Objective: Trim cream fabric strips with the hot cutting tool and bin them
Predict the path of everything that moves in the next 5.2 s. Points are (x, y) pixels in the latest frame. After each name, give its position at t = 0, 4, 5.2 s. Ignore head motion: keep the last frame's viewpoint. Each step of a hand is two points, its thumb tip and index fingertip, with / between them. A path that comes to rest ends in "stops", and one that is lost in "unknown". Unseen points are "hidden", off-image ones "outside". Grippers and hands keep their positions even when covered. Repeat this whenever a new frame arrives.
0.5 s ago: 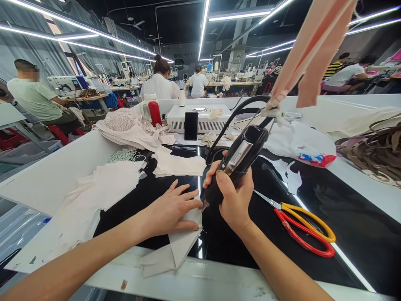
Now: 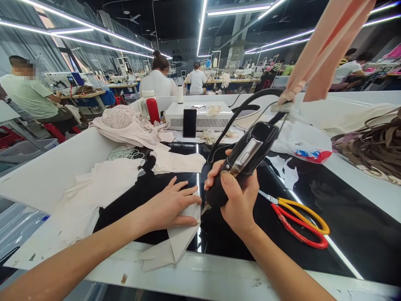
black hot cutting tool: (242, 163) (250, 165) (272, 180)
cream fabric piece with seam: (180, 237) (170, 236) (188, 234)
left hand: (193, 226)/(198, 207) (118, 283)/(144, 267) (188, 211)/(195, 211)
right hand: (218, 170)/(226, 164) (225, 169)/(238, 154) (238, 194)/(241, 173)

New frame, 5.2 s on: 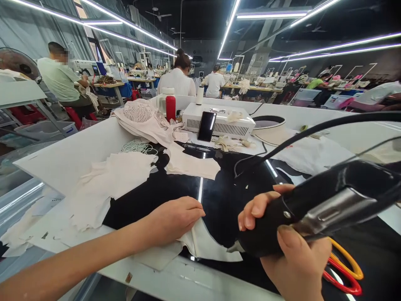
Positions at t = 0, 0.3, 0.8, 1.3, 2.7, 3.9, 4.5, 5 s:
black hot cutting tool: (323, 209) (311, 224) (292, 225) (245, 168) (266, 177) (273, 187) (311, 203) (313, 214)
cream fabric piece with seam: (195, 242) (192, 243) (192, 243) (193, 247) (191, 243) (194, 245) (178, 228) (176, 229)
left hand: (197, 217)/(204, 218) (196, 219)/(199, 221) (189, 222)/(195, 224) (190, 219)/(195, 226) (192, 224)/(198, 228) (188, 239)/(199, 240) (198, 245)/(212, 245) (209, 247)/(215, 242)
right hand: (275, 216)/(276, 192) (289, 231)/(285, 199) (298, 227)/(290, 193) (224, 171)/(235, 159) (241, 182)/(249, 167) (238, 196)/(247, 178) (268, 209)/(276, 187) (269, 219)/(278, 195)

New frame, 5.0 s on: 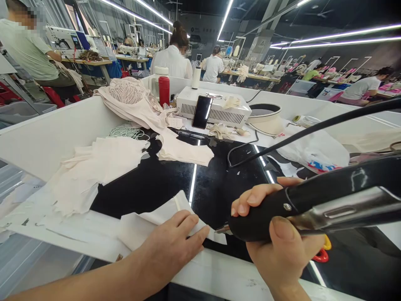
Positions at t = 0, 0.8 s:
black hot cutting tool: (320, 203) (307, 191)
left hand: (202, 234)/(207, 229) (200, 243)/(210, 233)
right hand: (270, 209)/(279, 184) (258, 195)/(269, 177)

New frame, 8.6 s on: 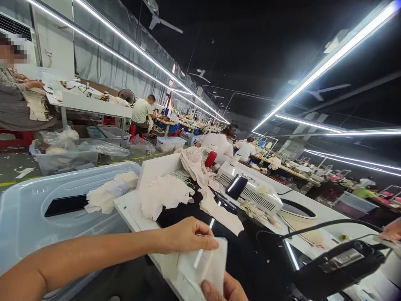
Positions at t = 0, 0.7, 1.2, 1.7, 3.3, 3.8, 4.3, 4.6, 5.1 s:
black hot cutting tool: (335, 268) (335, 268) (335, 268) (335, 268) hidden hidden (314, 267) (337, 281) (320, 295)
cream fabric piece with seam: (204, 263) (205, 264) (213, 244) (210, 243) hidden hidden (214, 247) (212, 246) (206, 245)
left hand: (224, 250)/(209, 253) (220, 241)/(215, 246) (219, 298)/(221, 279) (214, 287)/(223, 267) unknown

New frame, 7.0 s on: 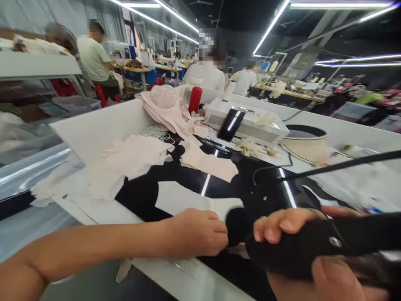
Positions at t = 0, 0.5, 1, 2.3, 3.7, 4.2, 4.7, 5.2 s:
black hot cutting tool: (332, 245) (356, 243) (355, 248) (338, 247) (339, 241) (352, 252) outside outside
cream fabric piece with seam: (194, 203) (194, 203) (194, 199) (194, 200) (194, 201) (195, 202) (175, 205) (173, 204)
left hand: (224, 244)/(215, 247) (227, 245)/(222, 247) (226, 238)/(220, 236) (220, 247)/(223, 242) (221, 248)/(225, 244) (214, 248)/(221, 242) (220, 253)/(227, 250) (223, 246)/(238, 239)
right hand: (306, 244)/(316, 217) (313, 236)/(327, 210) (311, 238)/(326, 211) (309, 248)/(334, 214) (301, 231)/(329, 209) (299, 246)/(320, 217) (331, 210)/(360, 201) (320, 212)/(346, 200)

